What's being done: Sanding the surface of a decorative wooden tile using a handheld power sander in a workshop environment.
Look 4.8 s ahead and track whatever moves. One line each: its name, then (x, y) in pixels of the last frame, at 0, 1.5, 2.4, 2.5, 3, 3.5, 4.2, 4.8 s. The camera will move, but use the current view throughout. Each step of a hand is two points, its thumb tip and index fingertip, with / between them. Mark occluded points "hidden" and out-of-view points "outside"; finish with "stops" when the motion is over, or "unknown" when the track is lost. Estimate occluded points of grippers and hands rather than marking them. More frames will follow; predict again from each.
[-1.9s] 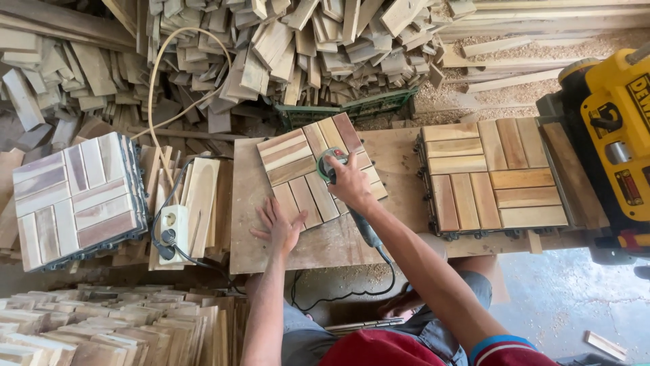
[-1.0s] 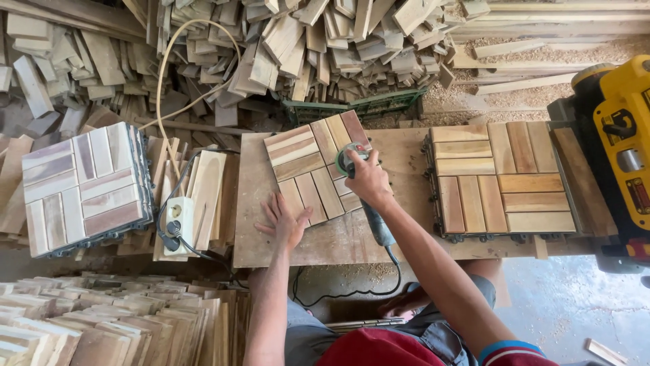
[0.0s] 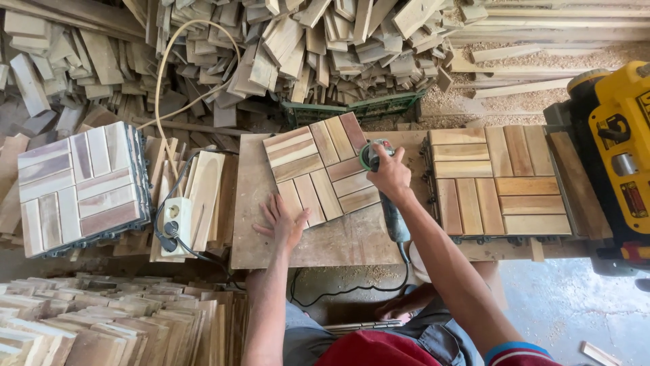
handheld power sander with green disc: (387, 190) (358, 201) (397, 196) (400, 198) (375, 226) (401, 215) (369, 231) (400, 223)
right hand: (371, 177)/(373, 148) (343, 192)/(339, 163) (383, 180)/(386, 152) (385, 184)/(389, 155) (357, 216)/(351, 187) (383, 201)/(384, 172) (350, 220)/(346, 189) (382, 210)/(384, 179)

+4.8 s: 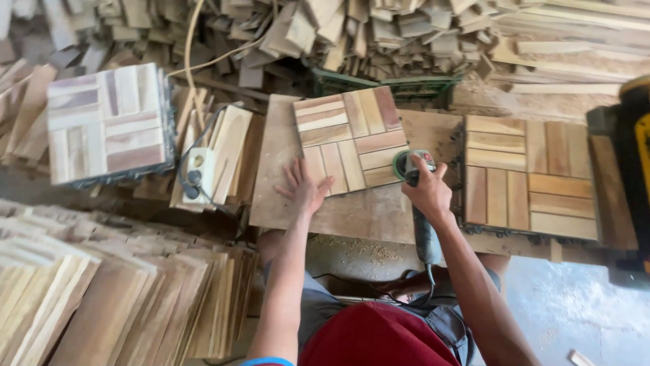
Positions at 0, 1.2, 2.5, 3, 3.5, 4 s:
handheld power sander with green disc: (420, 205) (400, 216) (412, 214) (408, 209) (413, 208) (400, 209)
right hand: (404, 189)/(411, 159) (384, 199)/(387, 169) (398, 197)/(402, 166) (394, 193)/(399, 163) (399, 193)/(403, 163) (384, 195)/(386, 165)

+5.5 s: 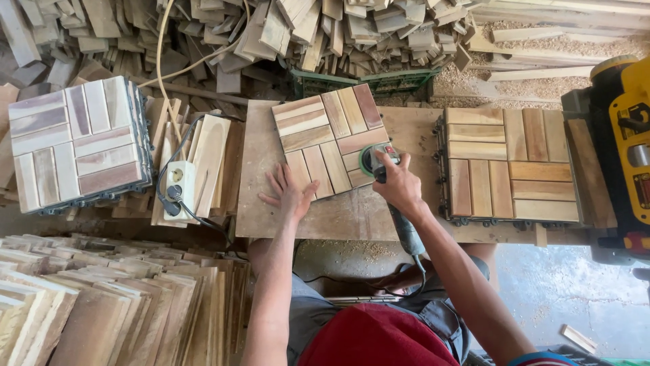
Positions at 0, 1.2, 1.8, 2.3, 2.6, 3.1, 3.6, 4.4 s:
handheld power sander with green disc: (393, 199) (402, 190) (376, 195) (403, 183) (377, 189) (399, 176) (365, 181) (371, 177)
right hand: (378, 186)/(378, 154) (387, 174)/(392, 144) (359, 180)/(357, 150) (390, 168)/(394, 137) (363, 175)/(362, 144) (385, 161)/(389, 131) (350, 169)/(347, 138) (357, 164)/(355, 134)

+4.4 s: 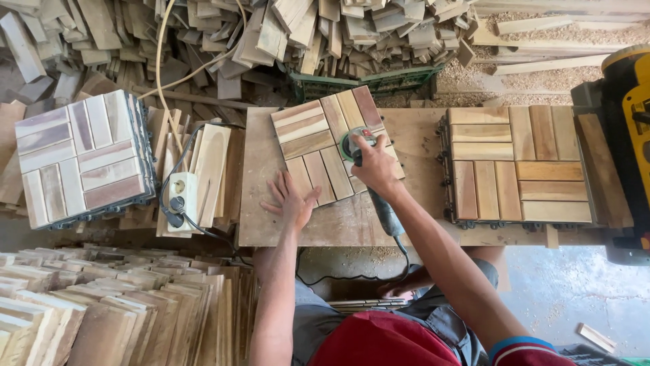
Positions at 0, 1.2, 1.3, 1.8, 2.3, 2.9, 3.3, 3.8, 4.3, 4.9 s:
handheld power sander with green disc: (373, 182) (374, 183) (372, 182) (396, 180) (398, 187) (393, 193) (390, 194) (400, 193) (382, 205) (409, 199)
right hand: (357, 169)/(355, 139) (357, 171)/(355, 139) (357, 170)/(354, 139) (379, 167)/(381, 135) (381, 173)/(383, 141) (376, 178)/(376, 147) (374, 181)/(372, 150) (383, 178)/(384, 146) (363, 193)/(358, 161) (394, 182)/(399, 151)

